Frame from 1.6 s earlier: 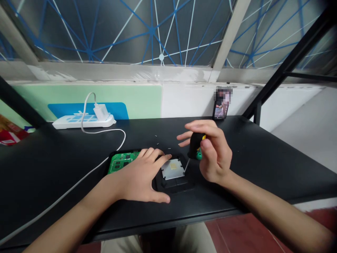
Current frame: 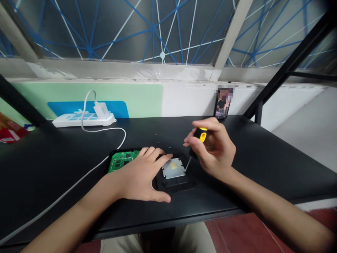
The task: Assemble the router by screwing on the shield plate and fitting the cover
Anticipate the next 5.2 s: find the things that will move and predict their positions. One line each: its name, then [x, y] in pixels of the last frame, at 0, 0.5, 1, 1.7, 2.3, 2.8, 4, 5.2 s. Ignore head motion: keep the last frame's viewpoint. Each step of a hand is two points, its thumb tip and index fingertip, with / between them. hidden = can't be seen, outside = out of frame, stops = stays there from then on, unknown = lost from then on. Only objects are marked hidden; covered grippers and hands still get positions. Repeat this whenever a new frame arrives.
black and yellow screwdriver: [196, 143] [192, 142] [195, 143] [195, 144] [194, 144] [199, 147] [199, 144] [184, 133]
left hand: [172, 202]/[174, 157] [172, 202]/[175, 157] [172, 202]/[173, 157] [171, 200]/[174, 157] [171, 203]/[174, 156] [171, 202]/[174, 156] [171, 202]/[175, 157] [143, 146]/[153, 136]
right hand: [191, 140]/[194, 124] [191, 140]/[192, 120] [200, 139]/[194, 119] [193, 141]/[193, 121] [194, 141]/[191, 122] [191, 145]/[194, 131] [195, 141]/[198, 128] [181, 138]/[193, 125]

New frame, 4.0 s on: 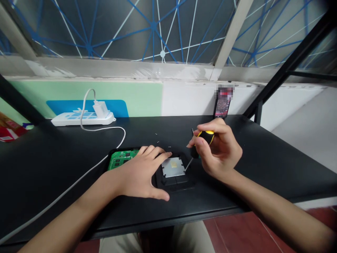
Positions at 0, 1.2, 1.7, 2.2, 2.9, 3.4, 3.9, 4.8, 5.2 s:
black and yellow screwdriver: [199, 143] [184, 133] [183, 134] [185, 134] stops
small screw: [158, 143] [158, 143] [159, 149] [162, 160] [163, 166] stops
left hand: [171, 201]/[174, 156] [143, 145]/[153, 136] [145, 150]/[155, 141] [146, 150]/[156, 142] [147, 152]/[157, 143] [147, 152]/[157, 143] [147, 152]/[156, 144] [154, 160]/[163, 171] [156, 160]/[163, 169]
right hand: [195, 140]/[198, 127] [181, 137]/[193, 125] [179, 138]/[189, 125] [185, 131]/[192, 120] [183, 130]/[191, 118] [184, 129]/[192, 117] [184, 129]/[191, 118] stops

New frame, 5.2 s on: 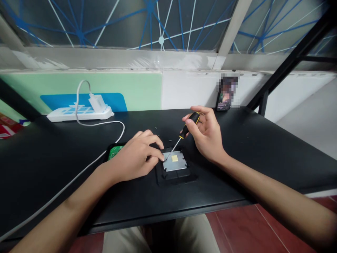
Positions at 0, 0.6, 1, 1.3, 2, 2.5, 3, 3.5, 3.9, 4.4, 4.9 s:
black and yellow screwdriver: [187, 128] [187, 128] [187, 127] [187, 127] [187, 127] [187, 128] [187, 127] [188, 128] [174, 131] [169, 129] [166, 132]
left hand: [156, 153]/[164, 163] [155, 155]/[164, 165] [155, 155]/[164, 165] [155, 155]/[165, 163] [156, 157]/[163, 167] [156, 157]/[160, 169] [156, 158]/[161, 169] [155, 158]/[163, 168] [154, 155]/[161, 162] [172, 192]/[171, 151] [172, 192]/[172, 151]
right hand: [187, 121]/[192, 110] [187, 121]/[192, 111] [187, 121]/[192, 111] [187, 121]/[192, 111] [186, 121]/[192, 111] [187, 120]/[193, 110] [187, 121]/[193, 111] [188, 126]/[194, 112] [175, 135]/[171, 114] [167, 136]/[163, 109] [173, 128]/[158, 109]

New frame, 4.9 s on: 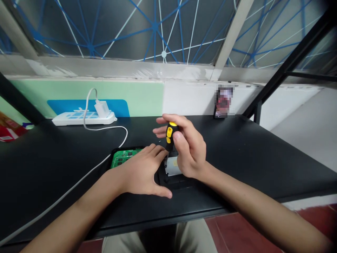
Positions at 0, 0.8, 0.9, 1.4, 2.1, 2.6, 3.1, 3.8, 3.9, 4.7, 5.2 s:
black and yellow screwdriver: [171, 138] [175, 138] [178, 138] [177, 134] [179, 135] [177, 136] [176, 140] stops
right hand: [177, 134]/[165, 117] [175, 138]/[174, 116] [170, 140]/[174, 121] [173, 139]/[175, 117] [172, 138]/[175, 115] [179, 138]/[179, 111] [184, 139]/[175, 122] [180, 140]/[176, 115] [176, 140]/[175, 115] [176, 140]/[175, 118] [180, 140]/[174, 119]

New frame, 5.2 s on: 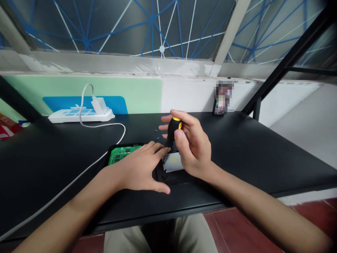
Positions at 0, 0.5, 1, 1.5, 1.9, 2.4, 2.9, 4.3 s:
right hand: [178, 135]/[171, 113] [175, 138]/[169, 118] [170, 140]/[168, 121] [167, 139]/[169, 124] [169, 138]/[167, 118] [171, 137]/[166, 118] [169, 136]/[166, 120] [167, 140]/[164, 122]

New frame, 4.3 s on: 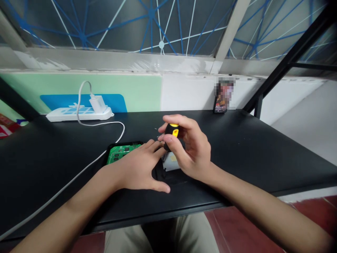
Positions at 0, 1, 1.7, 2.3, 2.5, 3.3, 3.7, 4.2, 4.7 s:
black and yellow screwdriver: [171, 136] [171, 136] [193, 137] [190, 140] [190, 140] [201, 148] [197, 143] [191, 137] [191, 135]
black router cover with metal shield plate: [174, 165] [174, 165] [173, 164] [173, 163] [173, 163] [187, 161] [193, 160] stops
router case with green circuit board: [121, 155] [121, 155] [121, 155] [121, 155] [121, 155] [121, 155] [121, 155] [123, 159] [144, 165]
green-handled screwdriver: hidden hidden hidden hidden hidden [192, 130] [190, 131] [200, 135] [212, 139]
left hand: [171, 191]/[175, 150] [171, 191]/[174, 152] [167, 190]/[170, 148] [169, 192]/[168, 147] [167, 190]/[169, 147] [184, 186]/[180, 149] [187, 190]/[182, 144] [115, 184]/[119, 141] [135, 195]/[138, 148]
right hand: [166, 139]/[163, 120] [167, 140]/[165, 119] [184, 127]/[186, 124] [183, 137]/[184, 132] [184, 137]/[184, 132] [181, 125]/[187, 123] [182, 126]/[187, 123] [177, 130]/[182, 127] [175, 131]/[176, 129]

